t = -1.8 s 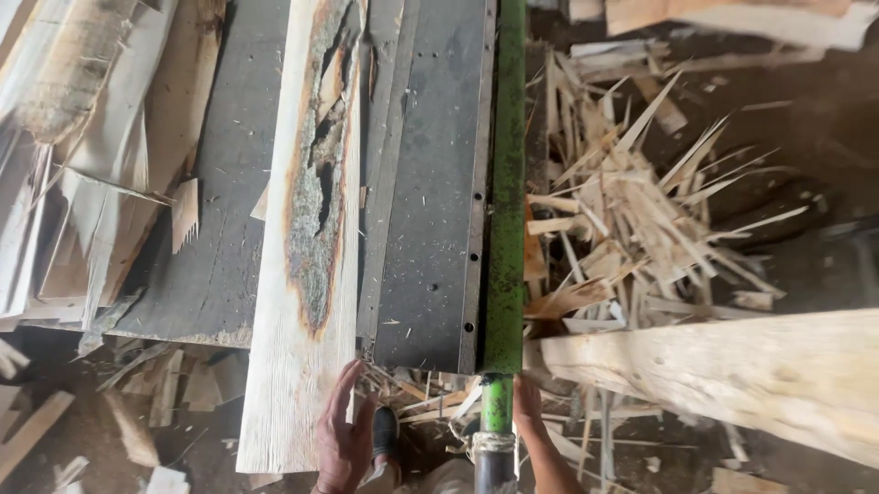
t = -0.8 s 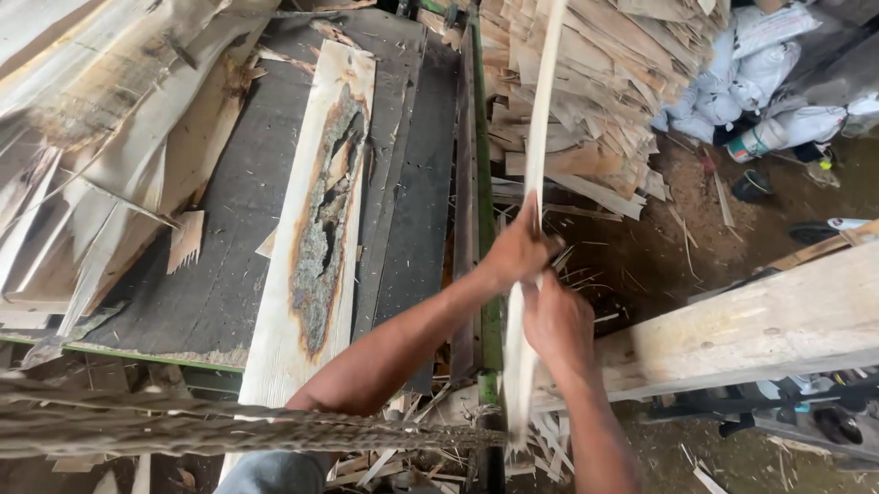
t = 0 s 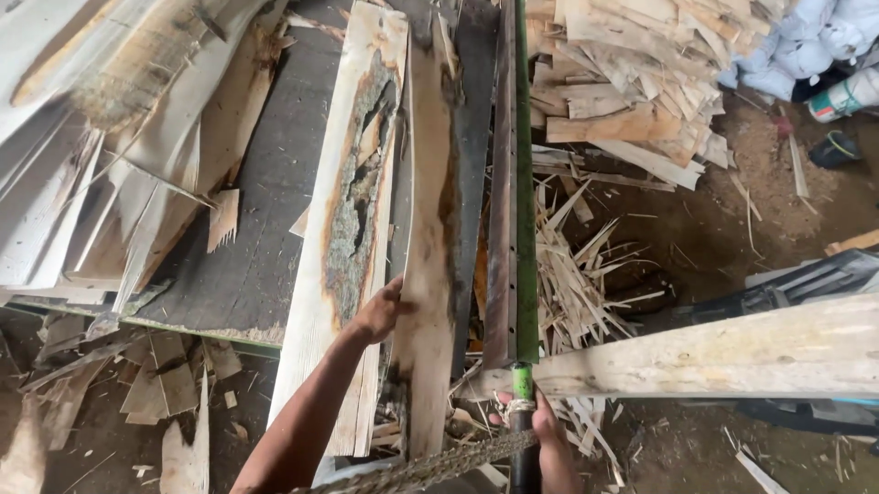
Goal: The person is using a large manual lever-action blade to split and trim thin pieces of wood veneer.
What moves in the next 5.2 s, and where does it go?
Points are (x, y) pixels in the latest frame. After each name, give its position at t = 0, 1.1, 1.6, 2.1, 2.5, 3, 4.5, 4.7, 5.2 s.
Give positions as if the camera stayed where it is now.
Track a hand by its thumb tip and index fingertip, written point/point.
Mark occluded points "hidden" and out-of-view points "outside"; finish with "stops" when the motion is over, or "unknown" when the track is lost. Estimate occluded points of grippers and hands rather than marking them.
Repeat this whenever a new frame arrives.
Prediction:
green lever blade with handle: (514, 213) (508, 203) (490, 211) (494, 211) (493, 212) (486, 223) (527, 247) stops
long pale veneer strip: (431, 233) (444, 231) (451, 231) (458, 235) (458, 225) (453, 224) (437, 244) (434, 245) (398, 226)
veneer offcut with bark edge: hidden hidden hidden hidden hidden hidden (484, 270) (482, 272) (486, 378)
left hand: (410, 303)/(417, 270) (409, 357)/(405, 318) (431, 342)/(425, 306) (445, 314)/(440, 283) (443, 311)/(438, 283) (436, 309)/(427, 270) (426, 297)/(429, 297) (423, 300)/(421, 297) (384, 283)/(376, 275)
right hand: (538, 410)/(525, 382) (520, 439)/(550, 361) (493, 432)/(526, 363) (500, 417)/(532, 362) (490, 415)/(520, 365) (481, 409)/(512, 364) (506, 390)/(488, 366) (461, 369)/(448, 368) (522, 431)/(525, 425)

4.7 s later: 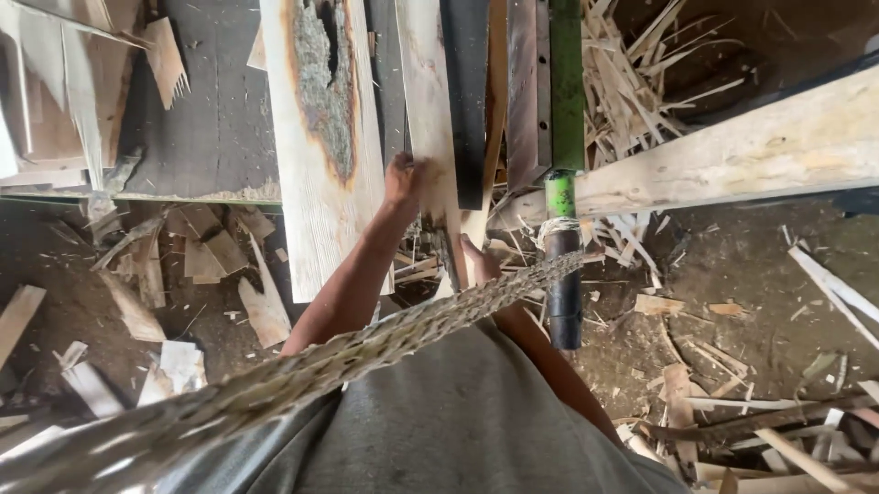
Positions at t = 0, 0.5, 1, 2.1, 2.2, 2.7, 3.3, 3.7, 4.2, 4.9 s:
green lever blade with handle: (549, 62) (549, 62) (549, 62) (549, 62) (549, 62) (549, 62) (549, 62) (514, 67) (514, 70) (511, 48)
long pale veneer strip: (429, 89) (376, 68) (366, 63) (367, 99) (362, 47) (351, 3) (209, 77) (227, 126) (241, 132) (181, 84)
veneer offcut with bark edge: (493, 117) (505, 238) (711, 89) outside outside stops
left hand: (425, 161)/(424, 158) (372, 147)/(363, 139) (371, 179)/(365, 165) (366, 186)/(358, 180) (367, 181)/(367, 180) (389, 134)/(379, 110) (329, 142)/(330, 133) (350, 130)/(343, 121) (370, 136)/(357, 128) (355, 135)/(329, 123)
right hand: (476, 234)/(463, 234) (548, 289)/(551, 282) (636, 250)/(650, 234) (413, 96)/(417, 34) (400, 127)/(391, 58) (568, 257)/(545, 240) (560, 232)/(563, 218) (533, 294)/(555, 236) (532, 298)/(548, 257) (517, 297)/(538, 254)

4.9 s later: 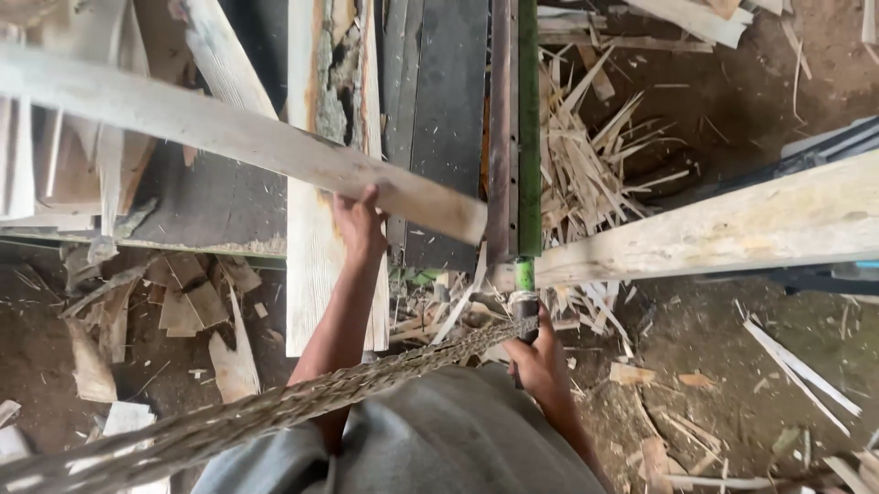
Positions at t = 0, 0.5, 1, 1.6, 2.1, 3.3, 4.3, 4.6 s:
green lever blade with handle: (516, 123) (517, 109) (494, 102) (497, 103) (502, 114) (508, 120) (493, 72) (493, 72)
long pale veneer strip: (220, 130) (318, 192) (326, 193) (303, 179) (237, 142) (209, 144) (173, 223) (39, 266)
left hand: (368, 185)/(344, 173) (265, 256)/(260, 235) (346, 181)/(367, 185) (322, 162)/(325, 165) (263, 147)/(251, 143) (278, 164)/(270, 155) (223, 266)/(210, 253) outside
right hand: (509, 340)/(528, 301) (511, 341)/(528, 299) (518, 345)/(535, 299) (505, 338)/(531, 304) (504, 334)/(531, 294) (524, 323)/(536, 317) (438, 306)/(435, 306) (300, 287)/(307, 279)

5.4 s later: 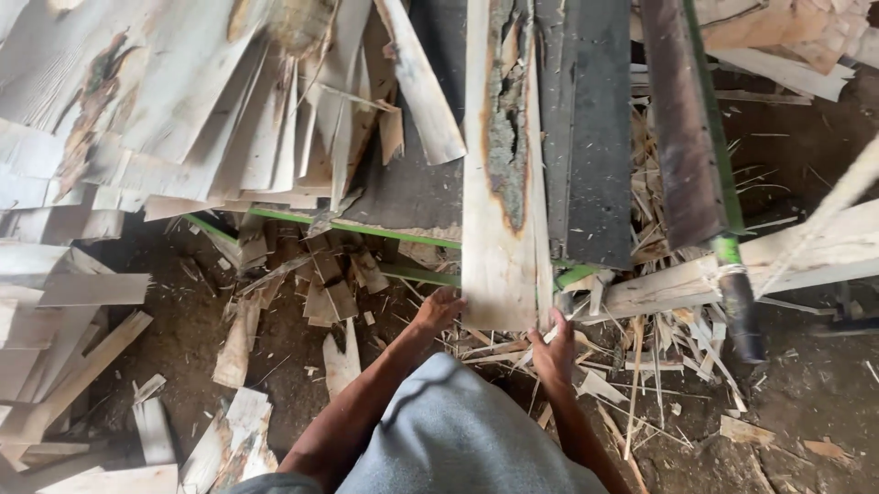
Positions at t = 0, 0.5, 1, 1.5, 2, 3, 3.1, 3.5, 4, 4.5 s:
green lever blade with handle: (691, 110) (691, 110) (691, 110) (691, 110) (691, 110) (691, 110) (691, 110) (691, 110) (691, 110) (686, 134)
wide veneer sheet with central bark patch: (505, 117) (494, 134) (504, 129) stops
veneer offcut with bark edge: (416, 69) (416, 69) (402, 52) (430, 58) (511, 139) (518, 202) (498, 196) (419, 170) (384, 199) (418, 178)
left hand: (463, 298)/(462, 290) (453, 289)/(449, 281) (436, 300)/(432, 288) (434, 241)/(429, 234) (519, 221)/(522, 229) (437, 124)/(437, 124) (417, 117)/(422, 121) (370, 160)/(367, 156) (305, 181)/(298, 178) (392, 193)/(391, 188)
right hand: (531, 325)/(555, 305) (507, 290)/(515, 274) (431, 185)/(452, 147) (491, 156)/(497, 146) (557, 296)/(550, 296) (620, 363)/(617, 366) (622, 343)/(620, 347) (633, 348)/(633, 345) (736, 328)/(698, 315) (704, 323)/(693, 301)

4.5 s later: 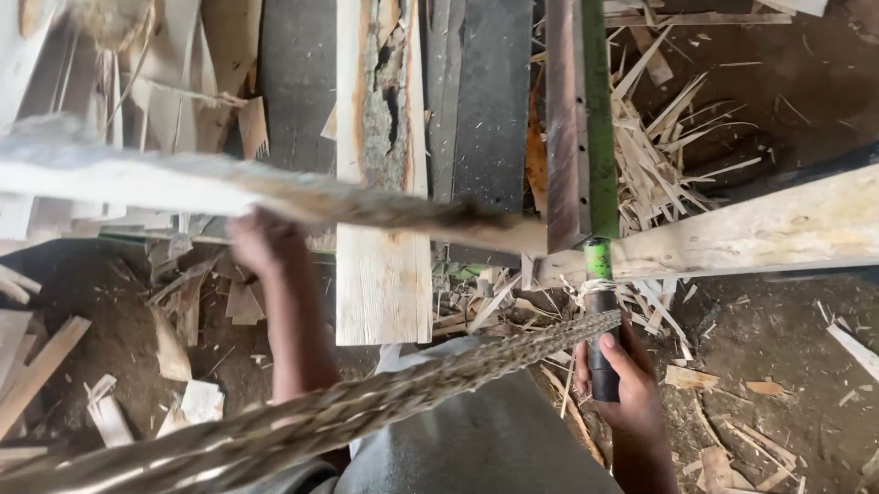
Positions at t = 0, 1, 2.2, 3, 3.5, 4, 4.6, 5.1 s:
green lever blade with handle: (581, 110) (584, 129) (547, 155) (576, 136) (581, 124) stops
veneer offcut with bark edge: (261, 192) (361, 156) (379, 185) (459, 173) (482, 173) (397, 286) (494, 179) (484, 192)
left hand: (248, 207)/(254, 197) (407, 174)/(406, 175) (453, 195)/(447, 199) (469, 243)/(446, 207) (456, 221)/(452, 184) (369, 266)/(397, 249) (461, 295)/(469, 276) (459, 287)/(462, 276)
right hand: (593, 345)/(593, 312) (581, 336)/(594, 302) (538, 334)/(555, 310) (569, 345)/(579, 314) (575, 337)/(570, 312) (474, 252)/(510, 213) (483, 254)/(503, 251) (527, 260)/(524, 250)

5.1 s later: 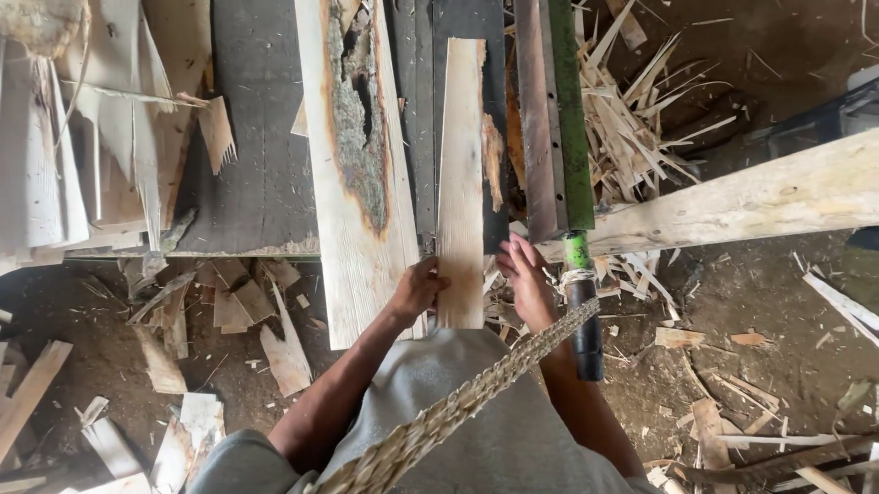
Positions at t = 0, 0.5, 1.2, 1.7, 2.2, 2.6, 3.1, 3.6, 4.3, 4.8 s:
green lever blade with handle: (555, 110) (555, 110) (555, 110) (555, 110) (555, 110) (555, 110) (566, 116) (547, 127) (539, 118) (552, 112)
veneer offcut with bark edge: (464, 181) (450, 207) (429, 178) (346, 296) (472, 133) (480, 147) (503, 113) (505, 111) (505, 98) (479, 117)
left hand: (447, 279)/(450, 267) (398, 307)/(413, 302) (396, 281)/(392, 237) (260, 344)/(288, 313) (442, 276)/(446, 246) (470, 269)/(456, 225) (490, 222)/(482, 178) (493, 213)/(485, 168) (490, 209)/(485, 160) (462, 234)/(454, 212)
right hand: (515, 245)/(511, 233) (486, 202)/(485, 200) (517, 257)/(539, 247) (468, 209)/(496, 176) (473, 229)/(478, 226) (557, 274)/(550, 257) (580, 339)/(610, 282) (568, 325)/(582, 281) (534, 315)/(547, 287) (547, 317)/(565, 292)

